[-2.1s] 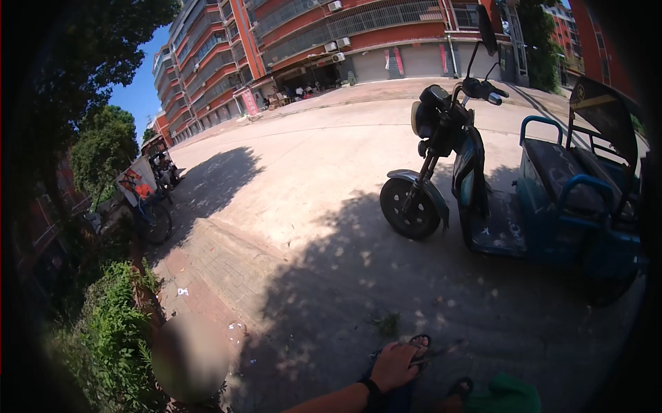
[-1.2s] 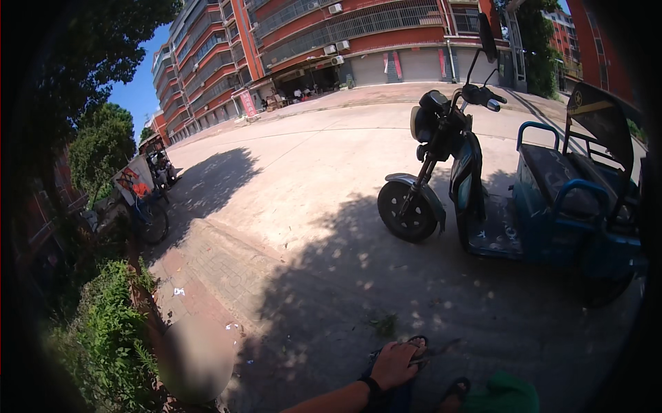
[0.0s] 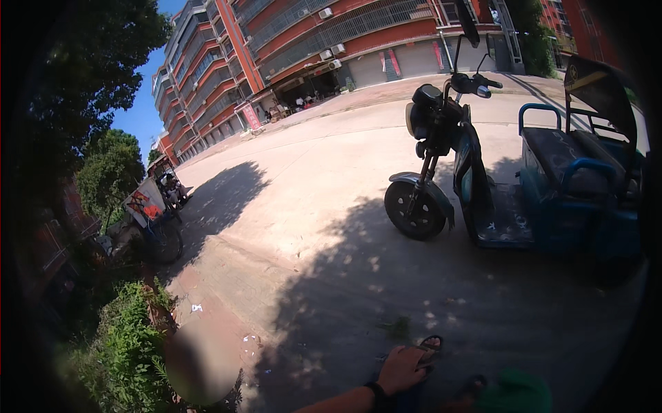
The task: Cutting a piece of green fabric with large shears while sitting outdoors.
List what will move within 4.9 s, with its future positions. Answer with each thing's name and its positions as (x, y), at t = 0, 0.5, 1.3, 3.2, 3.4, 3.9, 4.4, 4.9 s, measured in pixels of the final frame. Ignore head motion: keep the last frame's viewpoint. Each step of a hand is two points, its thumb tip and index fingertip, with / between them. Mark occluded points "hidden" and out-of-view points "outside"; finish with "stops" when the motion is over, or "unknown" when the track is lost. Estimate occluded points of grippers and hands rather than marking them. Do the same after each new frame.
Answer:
right hand: outside/(465, 412) outside outside (463, 412)/(460, 411) outside outside/(461, 409) (463, 412)/(463, 410) outside

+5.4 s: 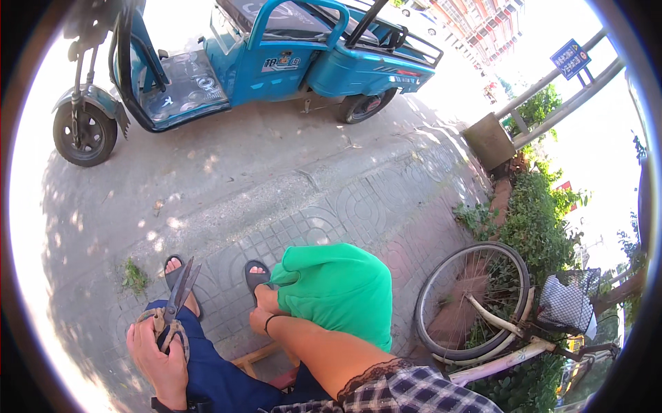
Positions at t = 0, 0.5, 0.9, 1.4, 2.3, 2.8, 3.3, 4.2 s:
large shears with wrapped handles: (171, 312) (190, 310) (198, 302) (176, 306) (169, 312) (172, 309) (183, 298) (172, 310)
left hand: (169, 343)/(153, 326) (190, 337)/(174, 318) (191, 329)/(179, 311) (173, 331)/(159, 316) (172, 332)/(158, 316) (170, 332)/(157, 317) (174, 328)/(161, 313) (171, 334)/(157, 318)
right hand: (258, 329)/(257, 326) (258, 325)/(258, 323) (266, 313)/(268, 312) (254, 307)/(257, 308) (254, 301)/(256, 300) (280, 308)/(266, 305) (292, 306)/(287, 310) (270, 319)/(266, 316)

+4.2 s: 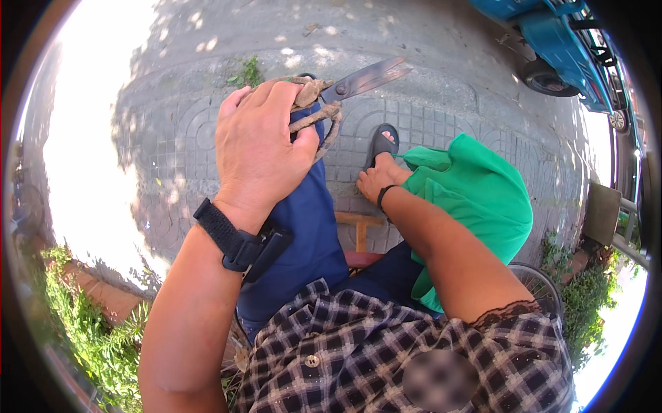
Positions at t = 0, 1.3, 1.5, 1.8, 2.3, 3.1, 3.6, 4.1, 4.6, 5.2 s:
large shears with wrapped handles: (331, 94) (328, 103) (324, 103) (332, 107) (321, 104) (339, 105) (396, 103) (487, 126) (461, 132) (525, 125)
green fabric: (476, 201) (476, 201) (476, 201) (476, 201) (476, 201) (411, 162) (506, 197) (573, 291) (535, 306) hidden
left hand: (302, 123)/(299, 93) (308, 128)/(304, 103) (304, 132)/(301, 106) (321, 125)/(322, 97) (317, 124)/(308, 90) (320, 130)/(312, 96) (391, 124)/(368, 98) (497, 150)/(481, 124) (462, 160)/(450, 127) (520, 156)/(525, 113)
right hand: (369, 188)/(366, 183) (436, 136)/(432, 140) (462, 115)/(447, 128) (476, 66)/(460, 67) (446, 157)/(438, 162) (431, 155)/(425, 154) (476, 136)/(472, 135) (469, 159)/(458, 149) (486, 163)/(479, 157) (534, 155)/(532, 141)

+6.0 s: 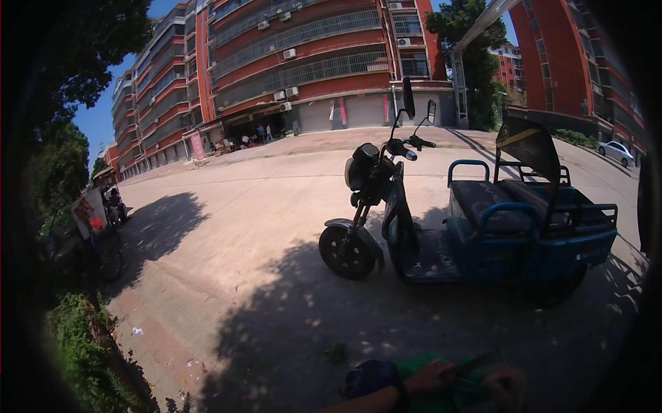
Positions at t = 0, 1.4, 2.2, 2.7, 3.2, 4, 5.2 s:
large shears with wrapped handles: (459, 370) (429, 388) (456, 406) (418, 402) (394, 374) (404, 375) (406, 378)
green fabric: (451, 386) outside outside outside outside outside (457, 402)
left hand: (450, 380)/(456, 369) (420, 406)/(425, 389) outside/(451, 410) outside/(420, 403) (393, 389)/(388, 384) (402, 388)/(396, 384) (404, 386)/(399, 386)
right hand: (493, 384)/(492, 382) (521, 401)/(521, 397) (509, 410)/(508, 407) (516, 405)/(516, 403) (498, 392)/(497, 389) (491, 381)/(490, 379) (406, 395)/(408, 390)

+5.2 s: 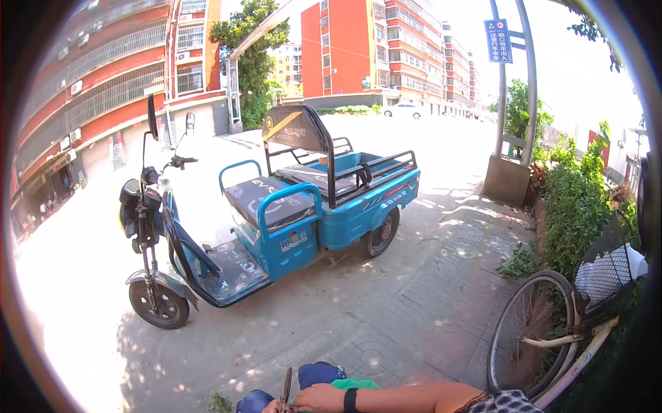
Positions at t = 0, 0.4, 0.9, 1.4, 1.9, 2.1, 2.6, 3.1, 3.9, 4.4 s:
large shears with wrapped handles: (286, 399) (288, 383) (283, 383) (277, 382) (271, 382) (269, 376) (290, 377) (266, 373) (267, 394) outside
green fabric: (355, 385) (360, 387) (367, 389) (368, 392) (348, 392) (354, 394) (359, 393) (358, 393) (325, 403) (342, 409)
left hand: (291, 406)/(288, 408) (292, 407)/(288, 406) outside outside/(291, 409) (280, 412)/(278, 408) (274, 398)/(277, 402) (290, 392)/(282, 390) (275, 388)/(269, 389) (283, 409)/(287, 408) outside
right hand: (301, 411)/(299, 406) (317, 408)/(316, 400) (319, 401)/(324, 396) (321, 405)/(319, 399) (324, 401)/(326, 396) (323, 405)/(323, 400) (319, 404)/(322, 402) (320, 406)/(322, 403) outside/(317, 412) outside

